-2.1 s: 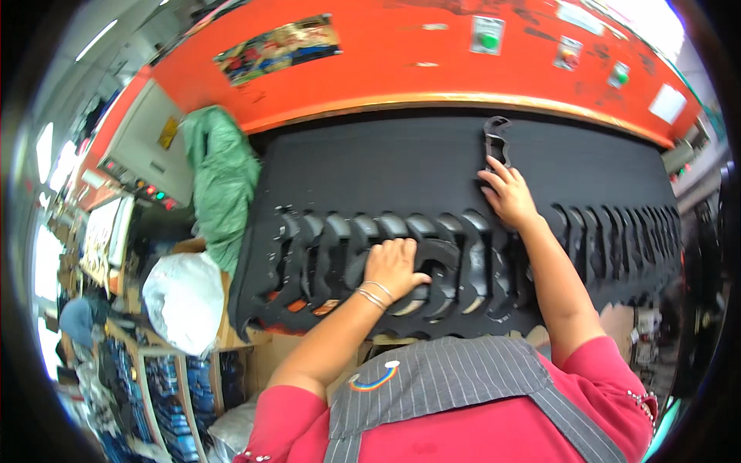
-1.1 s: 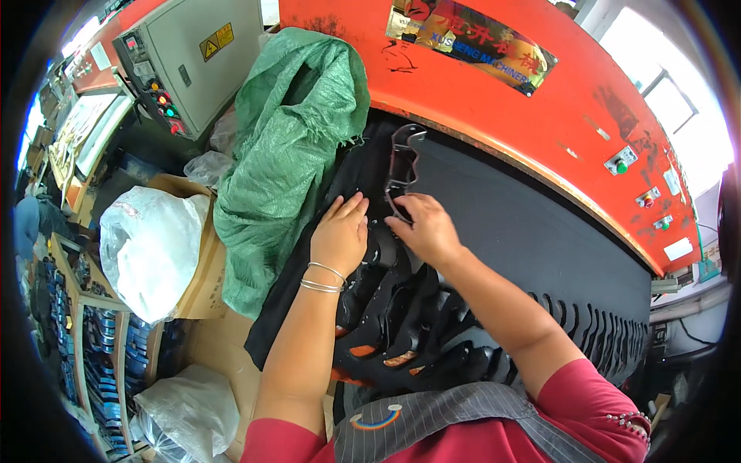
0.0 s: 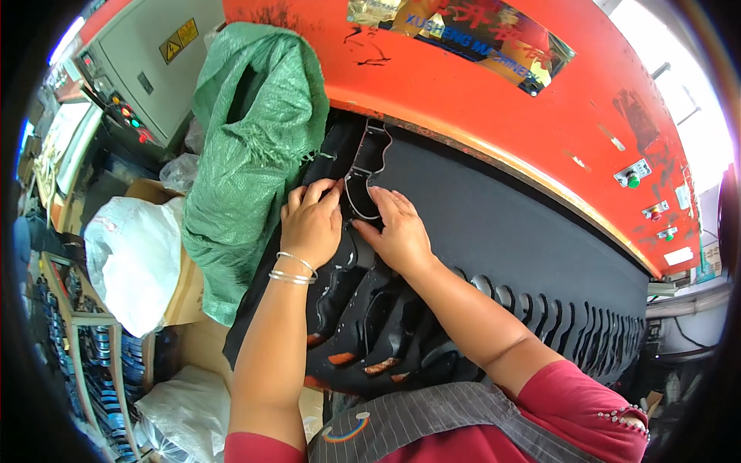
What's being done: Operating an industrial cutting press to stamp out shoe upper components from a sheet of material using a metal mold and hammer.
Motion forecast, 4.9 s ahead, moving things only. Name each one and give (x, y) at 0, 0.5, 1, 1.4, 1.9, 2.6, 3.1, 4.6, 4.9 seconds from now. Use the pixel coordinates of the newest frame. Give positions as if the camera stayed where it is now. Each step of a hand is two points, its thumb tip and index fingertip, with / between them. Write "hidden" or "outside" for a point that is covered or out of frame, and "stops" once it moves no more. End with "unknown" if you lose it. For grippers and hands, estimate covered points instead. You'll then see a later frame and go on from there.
curved metal cutting die: (368, 170) (382, 132) hidden hidden hidden (375, 170) (361, 179) stops
large black material sheet: (463, 260) (463, 260) (463, 260) (463, 260) (493, 229) (488, 256) (498, 289) stops
left hand: (334, 210)/(338, 187) (420, 154)/(416, 143) (632, 212)/(623, 209) (547, 244)/(531, 244) (508, 281)/(494, 283) (471, 381)/(472, 373) (347, 250)/(348, 238) (337, 240)/(336, 239) (315, 239)/(317, 232)
right hand: (359, 224)/(375, 188) (580, 226)/(598, 185) (680, 243)/(673, 244) (673, 234)/(666, 233) (671, 206)/(670, 198) (372, 224)/(371, 212) (356, 259)/(353, 248) (349, 257)/(350, 252) (333, 252)/(334, 243)

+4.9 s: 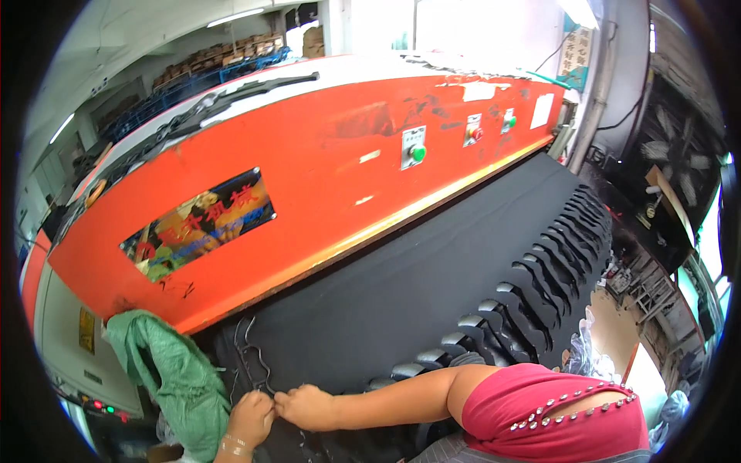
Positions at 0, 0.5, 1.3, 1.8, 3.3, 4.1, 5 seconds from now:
green and yellow hammer: (549, 80) (549, 80) (549, 80) (545, 81) (452, 295) (297, 298) (408, 17)
left hand: (274, 413)/(270, 408) (277, 410)/(276, 409) (281, 420)/(269, 406) (514, 368)/(499, 365) (337, 438)/(316, 433) (315, 444)/(290, 436) (310, 442)/(286, 434)
right hand: (291, 412)/(288, 406) (294, 414)/(296, 411) (518, 134)/(517, 126) (555, 95)/(554, 85) (509, 312)/(489, 310) (379, 354)/(378, 354) (419, 8)/(403, 9)

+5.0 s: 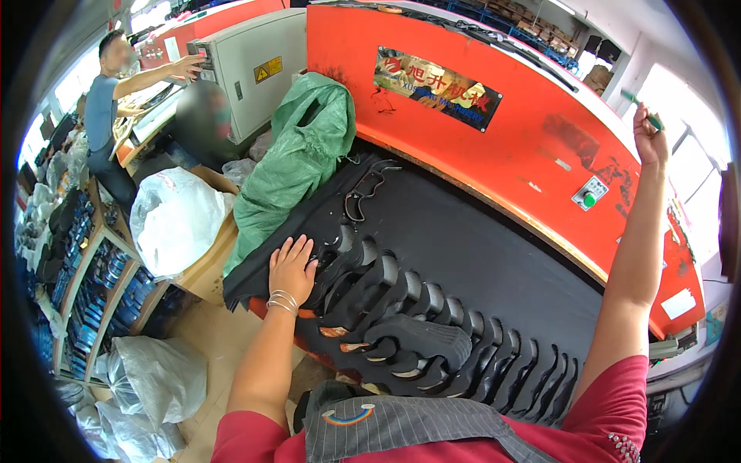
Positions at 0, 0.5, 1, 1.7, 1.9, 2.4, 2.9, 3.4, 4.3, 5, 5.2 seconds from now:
green and yellow hammer: (644, 111) hidden hidden hidden hidden (604, 123) (625, 124) (644, 126) (364, 213) (412, 220) (387, 211)
left hand: (313, 263)/(309, 242) (314, 270)/(308, 248) (341, 223)/(349, 219) (349, 230)/(347, 225) (340, 232)/(335, 228) (322, 235)/(329, 217) (329, 229)/(331, 204) (337, 224)/(334, 202) (317, 220)/(305, 210) (322, 218)/(309, 208) (317, 222)/(302, 213)
right hand: (653, 111)/(642, 101) (352, 233)/(353, 221) (354, 234)/(359, 232) (361, 240)/(358, 236) (372, 210)/(369, 207) (601, 128)/(610, 130) (616, 136)/(618, 138) (660, 123)/(659, 129) (417, 282)/(418, 292) (424, 277)/(434, 279) (432, 270)/(433, 287)

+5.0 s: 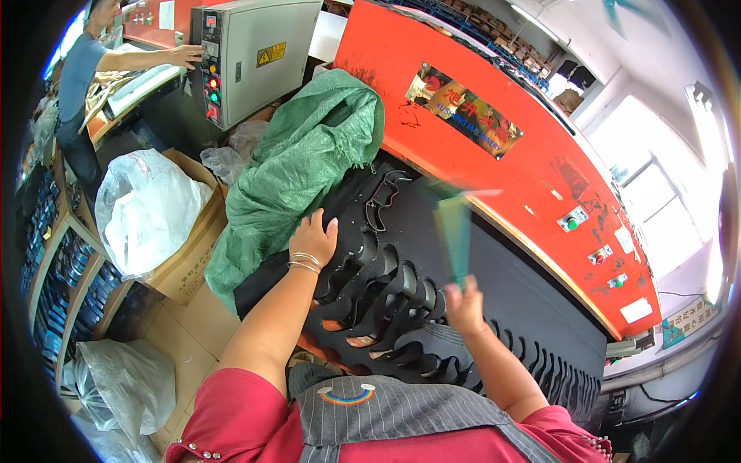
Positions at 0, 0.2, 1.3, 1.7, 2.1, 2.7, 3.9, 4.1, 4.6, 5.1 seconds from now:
green and yellow hammer: (455, 237) (433, 228) (460, 218) (400, 271) (573, 250) (577, 168) (592, 155) stops
left hand: (334, 223)/(318, 211) (328, 226)/(310, 215) (324, 224)/(307, 217) (326, 222)/(308, 216) (327, 223)/(309, 217) (325, 225)/(306, 216) (325, 276)/(308, 231) (341, 275)/(335, 235) (347, 276)/(344, 236) (341, 276)/(342, 233)
right hand: (444, 285)/(449, 287) (452, 279)/(449, 294) (462, 251)/(456, 269) (423, 306)/(435, 309) (519, 280)/(496, 264) (548, 218)/(530, 219) (504, 148)/(490, 153) (354, 215)/(370, 205) (373, 230)/(380, 216) (373, 213)/(381, 207)

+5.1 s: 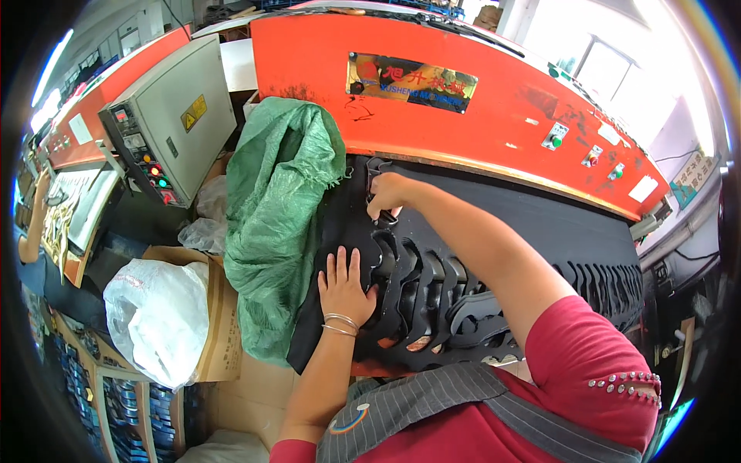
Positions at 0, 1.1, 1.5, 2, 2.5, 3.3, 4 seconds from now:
curved metal cutting die: (381, 191) (547, 276) (568, 282) (601, 293) stops
stack of black cut shoe pieces: (477, 307) (477, 307) (477, 307) (477, 307) (461, 303) (477, 310) (477, 310)
stack of black cut shoe pieces: hidden hidden (468, 302) (423, 293) (434, 283) (521, 298) (487, 332)
left hand: (371, 289)/(353, 250) (489, 342)/(475, 297) (470, 308)/(463, 293) (435, 290)/(430, 273) (455, 302)/(436, 272) (511, 310)/(527, 314) (386, 262)/(368, 246)
right hand: (373, 216)/(376, 206) (461, 315)/(463, 288) (518, 322)/(507, 297) (517, 327)/(515, 301) (485, 307)/(483, 295) (544, 304)/(546, 259) (501, 329)/(498, 288)

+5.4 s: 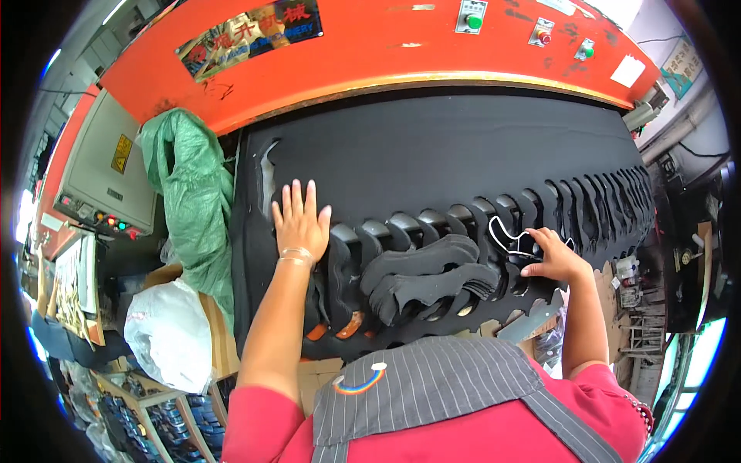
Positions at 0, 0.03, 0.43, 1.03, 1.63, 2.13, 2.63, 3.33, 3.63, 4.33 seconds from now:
curved metal cutting die: (523, 242) (526, 243) (525, 188) (306, 170) (296, 170) (298, 159) (300, 133) hidden hidden hidden
large black material sheet: (440, 208) (440, 208) (440, 208) (440, 208) (440, 208) (440, 208) (440, 208) (440, 208) (440, 208) (432, 141)
left hand: (325, 206)/(307, 180) (330, 203)/(311, 178) (296, 210)/(295, 197) (313, 235)/(311, 213) (318, 238)/(311, 213) (311, 226)/(308, 203) (289, 158)/(283, 138) (512, 54)/(501, 59) (486, 73)/(477, 82) (434, 170)/(423, 180)
right hand: (530, 270)/(535, 237) (528, 273)/(532, 235) (515, 209)/(522, 179) (315, 184)/(333, 141) (329, 226)/(322, 186) (325, 215)/(315, 175) (402, 104)/(407, 52) (606, 50)/(614, 56) (609, 53)/(616, 58) (520, 24)/(522, 14)

